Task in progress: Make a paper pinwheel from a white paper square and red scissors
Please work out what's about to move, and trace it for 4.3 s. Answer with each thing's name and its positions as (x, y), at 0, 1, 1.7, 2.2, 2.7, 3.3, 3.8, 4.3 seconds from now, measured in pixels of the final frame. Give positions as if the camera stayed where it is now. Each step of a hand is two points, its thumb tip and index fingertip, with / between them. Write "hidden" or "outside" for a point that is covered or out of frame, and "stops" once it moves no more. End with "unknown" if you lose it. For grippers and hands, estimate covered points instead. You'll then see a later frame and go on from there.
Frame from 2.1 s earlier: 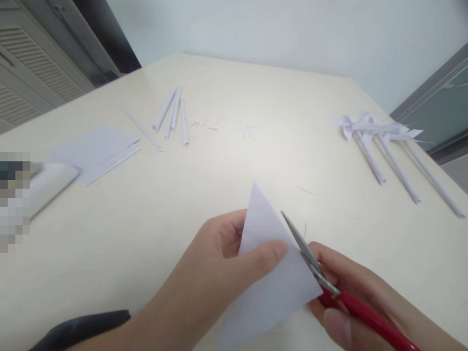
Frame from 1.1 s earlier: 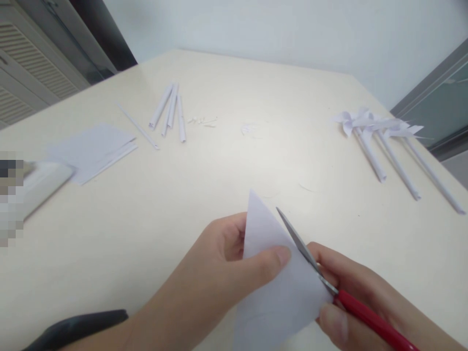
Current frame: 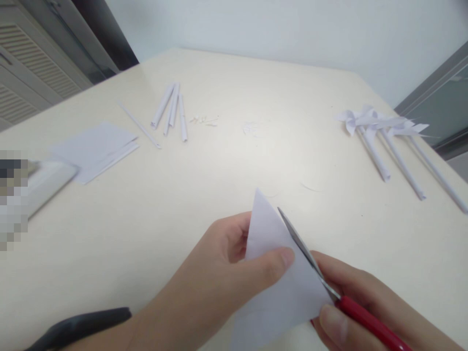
white paper square: (276, 287) (279, 290) (281, 291) (275, 293) (285, 293) stops
red-handled scissors: (336, 297) (338, 289) (334, 289) (328, 290) (336, 287) (335, 287) (335, 286) (333, 282)
left hand: (295, 256)/(297, 260) (290, 242)/(296, 249) (294, 245)/(306, 260) (286, 246)/(302, 260) (288, 228)/(291, 244) (291, 234)/(296, 251) (293, 234)/(293, 251) (295, 236)/(293, 251)
right hand: (324, 321)/(292, 315) (314, 305)/(318, 313) (307, 295)/(307, 310) (302, 308)/(318, 317) (317, 298)/(313, 309) (331, 306)/(295, 300) (334, 312)/(301, 306) (327, 303)/(303, 308)

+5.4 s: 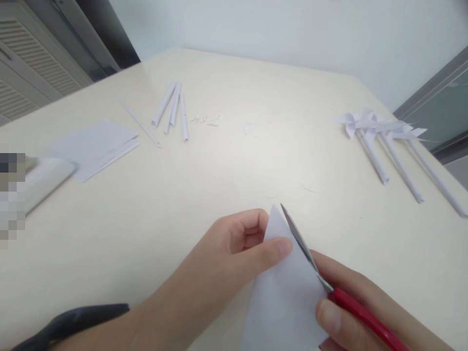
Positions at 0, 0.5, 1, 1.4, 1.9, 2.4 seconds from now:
left hand: (295, 242)/(293, 251) (291, 239)/(292, 253) (285, 228)/(274, 247) (286, 226)/(274, 245) (288, 235)/(274, 250) (289, 242)/(275, 257)

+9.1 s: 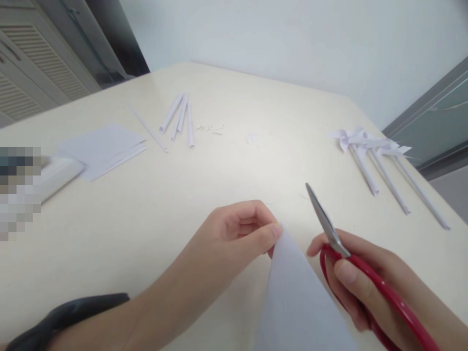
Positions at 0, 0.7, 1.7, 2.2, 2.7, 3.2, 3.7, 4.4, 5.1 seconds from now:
white paper square: (296, 304) (287, 302) (304, 308) outside outside (329, 291) (319, 271) (305, 261) (288, 257)
red-handled scissors: hidden (324, 230) (334, 233) stops
left hand: (280, 230)/(281, 249) (294, 235)/(291, 239) (304, 243)/(300, 245) (323, 281)/(315, 279) (326, 295)/(321, 286) (313, 303)/(328, 259) (310, 288)/(314, 250) (315, 277)/(315, 263) (322, 285)/(324, 264)

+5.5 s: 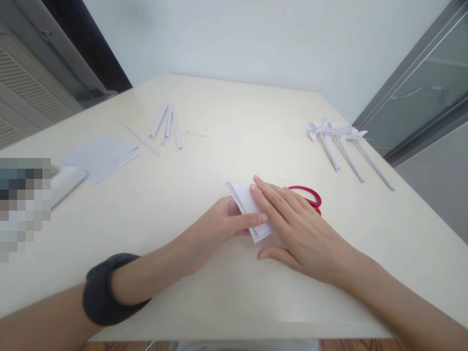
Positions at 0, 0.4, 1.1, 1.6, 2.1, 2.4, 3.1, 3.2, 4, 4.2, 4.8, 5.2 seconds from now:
white paper square: (251, 208) (261, 212) (268, 221) (278, 213) (283, 210) (284, 210) (282, 213) (282, 214) (284, 209) stops
left hand: (273, 212)/(283, 207) (271, 218)/(277, 212) (269, 224)/(273, 214) (266, 232)/(268, 223) (266, 231)/(264, 231) (267, 233)/(266, 229) (269, 227)/(264, 228) (268, 227)/(263, 228) (266, 222)/(261, 226) (264, 224)/(263, 228) (259, 225)/(260, 225) (264, 229)/(262, 230)
right hand: (255, 260)/(252, 192) (278, 227)/(268, 179) (273, 224)/(268, 210) (278, 214)/(277, 210) (280, 209)/(290, 215) (281, 210)/(291, 214) (280, 213)/(290, 217) (277, 215)/(284, 217) (276, 219)/(279, 219) stops

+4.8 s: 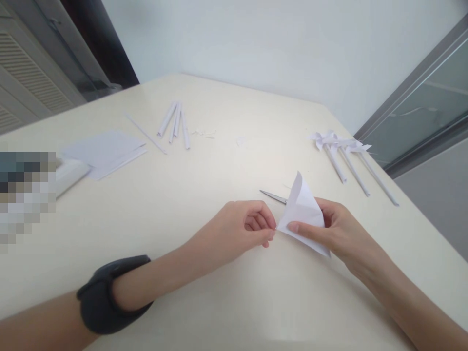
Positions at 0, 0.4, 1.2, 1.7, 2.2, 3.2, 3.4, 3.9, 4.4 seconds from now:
left hand: (272, 233)/(273, 234) (278, 238)/(276, 239) (279, 240)/(276, 239) (280, 233)/(273, 239) (277, 224)/(269, 229) (279, 229)/(271, 232) (279, 226)/(270, 228) (277, 232)/(271, 237) (280, 227)/(271, 235)
right hand: (289, 225)/(294, 224) (287, 228)/(292, 227) (290, 226)/(294, 224) (288, 231)/(288, 226) (308, 212)/(312, 223) (310, 206)/(318, 216) (310, 206)/(319, 216) (308, 208)/(306, 213) (312, 205)/(314, 212)

